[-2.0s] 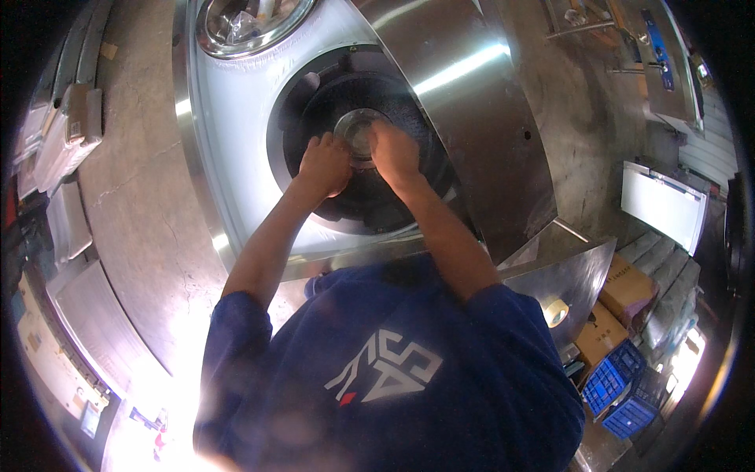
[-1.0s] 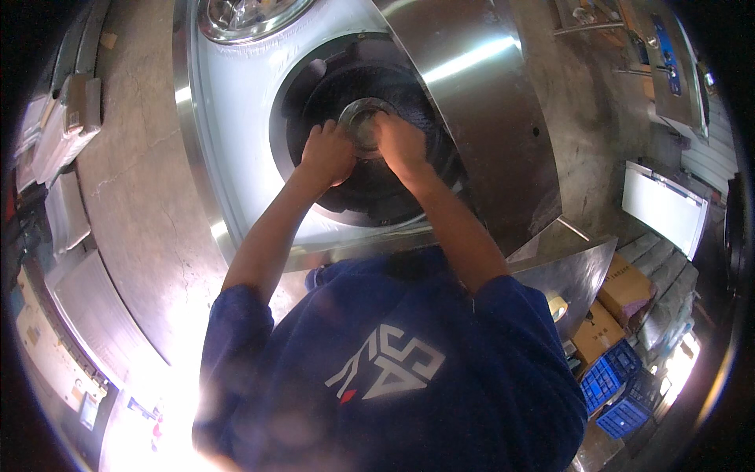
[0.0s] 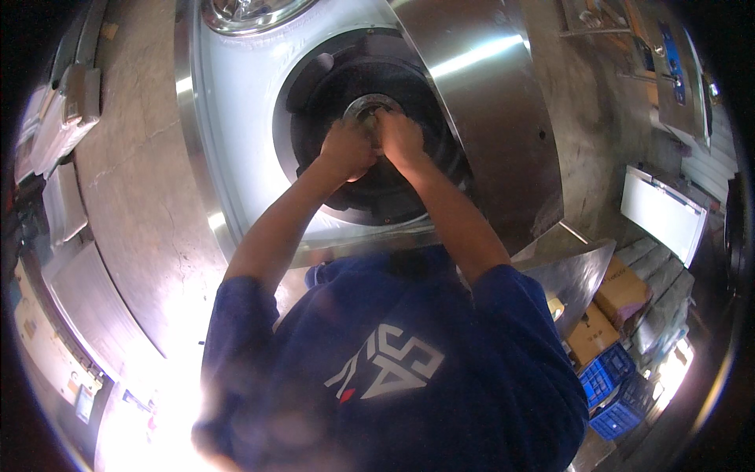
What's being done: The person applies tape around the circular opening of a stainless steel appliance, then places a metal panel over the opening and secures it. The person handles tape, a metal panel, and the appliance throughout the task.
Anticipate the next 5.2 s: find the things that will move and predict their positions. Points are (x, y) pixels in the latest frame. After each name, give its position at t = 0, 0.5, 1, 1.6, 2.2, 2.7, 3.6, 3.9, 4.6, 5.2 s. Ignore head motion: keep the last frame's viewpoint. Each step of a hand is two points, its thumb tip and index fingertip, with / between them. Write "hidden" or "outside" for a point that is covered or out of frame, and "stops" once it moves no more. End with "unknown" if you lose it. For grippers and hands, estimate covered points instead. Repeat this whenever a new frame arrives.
orange and blue tape dispenser: hidden hidden hidden hidden hidden hidden hidden hidden (484, 318) (538, 310)
left hand: (369, 154)/(363, 142) (381, 151)/(364, 142) (388, 147)/(371, 134) (370, 152)/(369, 132) (359, 146)/(355, 143) (349, 148)/(351, 142) (351, 146)/(344, 145) (334, 168)/(336, 155) (353, 141)/(358, 122) (460, 236)/(461, 220)
right hand: (380, 125)/(381, 118) (382, 123)/(382, 120) (385, 121)/(386, 119) (377, 131)/(381, 126) (391, 143)/(392, 142) (387, 146)/(388, 144) (375, 146)/(374, 143) (380, 167)/(377, 155) (467, 308)/(483, 319) (513, 318)/(519, 318)

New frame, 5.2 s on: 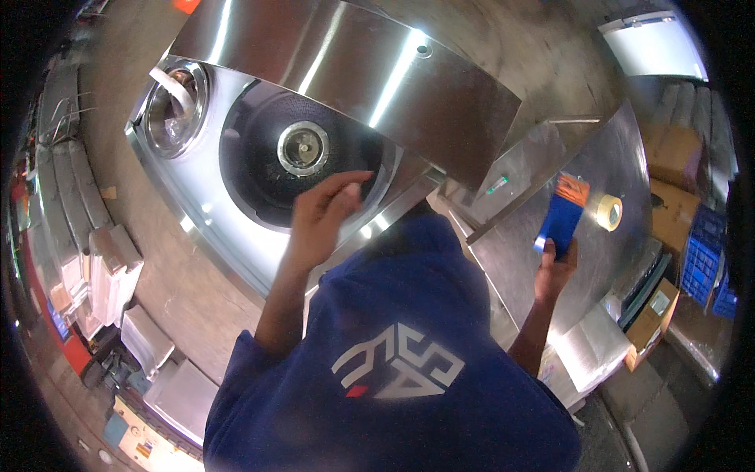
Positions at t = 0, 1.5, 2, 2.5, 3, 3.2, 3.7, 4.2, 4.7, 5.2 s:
orange and blue tape dispenser: (563, 215) (543, 255) (533, 257) stops
clear tape strip: hidden (286, 199) (295, 187) (299, 154) (306, 142) (306, 143) (304, 141) hidden hidden hidden
left hand: (350, 185)/(361, 172) (292, 191)/(290, 185) (289, 182)/(290, 175) (288, 153)/(278, 147) (300, 147)/(285, 133) (290, 145)/(284, 136) (303, 159)/(300, 158) (307, 177)/(308, 174) stops
right hand: (544, 239)/(556, 237) (534, 249)/(543, 252) (394, 195)/(394, 166) (309, 151)/(316, 146) (317, 151)/(319, 144) (317, 147)/(319, 145) (316, 144)/(318, 147) (313, 152)/(323, 150) (326, 161)/(333, 159) (325, 166)/(331, 163)

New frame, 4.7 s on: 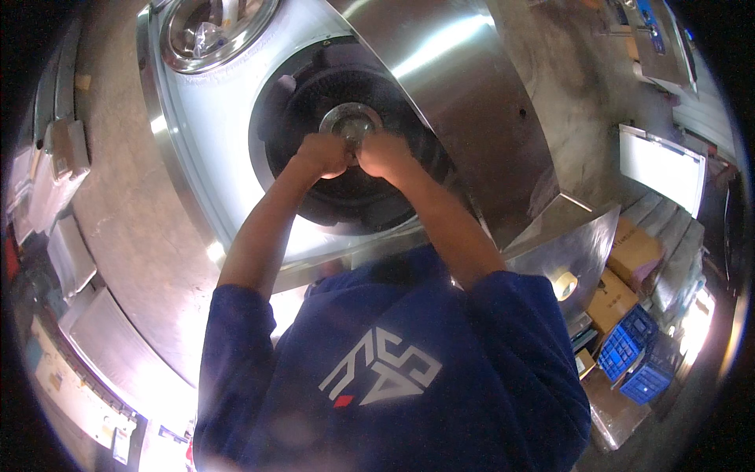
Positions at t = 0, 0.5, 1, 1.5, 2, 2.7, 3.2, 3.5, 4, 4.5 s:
left hand: (348, 157)/(336, 156) (341, 158)/(334, 160) (338, 160)/(336, 156) (338, 162)/(338, 159) (318, 169)/(321, 152) (273, 220)/(278, 186) (264, 232)/(270, 194) (271, 236)/(277, 194) (350, 204)/(337, 175) (349, 172)/(323, 147)
right hand: (364, 155)/(368, 154) (361, 160)/(364, 158) (364, 155)/(366, 150) (362, 155)/(365, 151) (346, 166)/(347, 159) (355, 159)/(367, 159) (339, 162)/(341, 160) (331, 157)/(345, 151) (483, 281)/(483, 274) (482, 303)/(482, 312)

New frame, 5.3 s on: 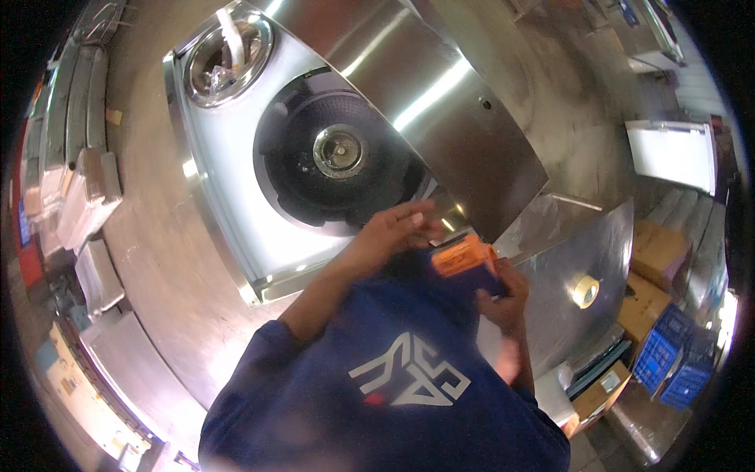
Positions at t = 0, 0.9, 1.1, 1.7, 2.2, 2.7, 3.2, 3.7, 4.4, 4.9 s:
orange and blue tape dispenser: (468, 267) (441, 253) (456, 243) (525, 308) (526, 305) (526, 305) hidden hidden hidden hidden
clear tape strip: hidden hidden (402, 201) (338, 214) (361, 214) (330, 160) (341, 143) (344, 143) hidden hidden
left hand: (415, 214)/(428, 208) (385, 188)/(385, 189) (379, 195)/(378, 191) (312, 188)/(314, 193) (337, 192)/(341, 199) (305, 143)/(304, 144) (321, 140)/(318, 140) (325, 141)/(323, 136) (362, 155)/(357, 129) (379, 157)/(370, 140)
right hand: (482, 288)/(493, 273) (448, 276)/(460, 251) (453, 260)/(466, 245) (516, 304)/(519, 313) (411, 250)/(397, 193) (348, 168)/(351, 174) (353, 142)/(361, 141) (358, 146)/(367, 137) (358, 158)/(367, 154) (375, 143)/(377, 128)

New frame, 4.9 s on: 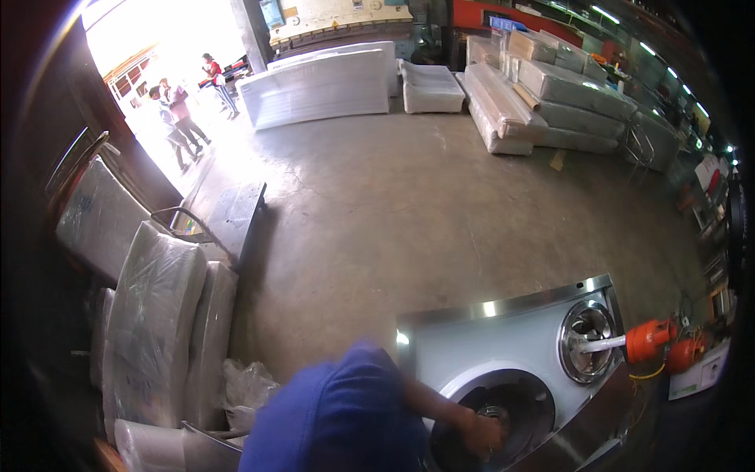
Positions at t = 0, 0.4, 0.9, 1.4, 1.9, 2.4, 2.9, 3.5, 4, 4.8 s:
clear tape strip: hidden hidden hidden hidden (478, 456) (501, 453) outside (498, 432) (483, 418) (483, 418)
left hand: (481, 459)/(492, 452) outside/(479, 469) (438, 469)/(447, 467) (458, 463)/(457, 465) (487, 440)/(491, 438) (510, 445)/(514, 442) outside (523, 409)/(521, 405) (499, 401)/(505, 397) (485, 400)/(506, 402)
right hand: (485, 451)/(493, 451) outside outside outside outside outside outside (484, 449)/(479, 446) (470, 434)/(472, 434) (472, 434)/(473, 434)

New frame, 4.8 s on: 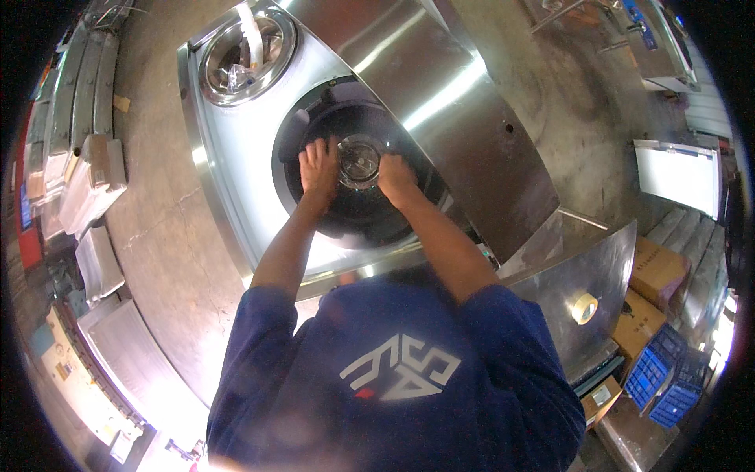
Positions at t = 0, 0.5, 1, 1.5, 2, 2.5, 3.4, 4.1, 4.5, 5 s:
orange and blue tape dispenser: (532, 342) (532, 342) (532, 342) (532, 342) (517, 328) (527, 322) (488, 304) (539, 323) (525, 338) hidden
clear tape strip: hidden hidden hidden hidden hidden hidden (427, 229) (412, 278) (382, 251) (322, 195)
left hand: (333, 171)/(332, 141) (353, 196)/(345, 162) (351, 199)/(340, 165) unknown
right hand: (382, 173)/(384, 169) (371, 196)/(377, 173) (363, 197)/(372, 169) (522, 303)/(519, 294) (505, 311)/(516, 317) (502, 313)/(508, 296) (464, 306)/(480, 285) (530, 317)/(529, 323) (530, 286)/(537, 282) (370, 187)/(366, 182)

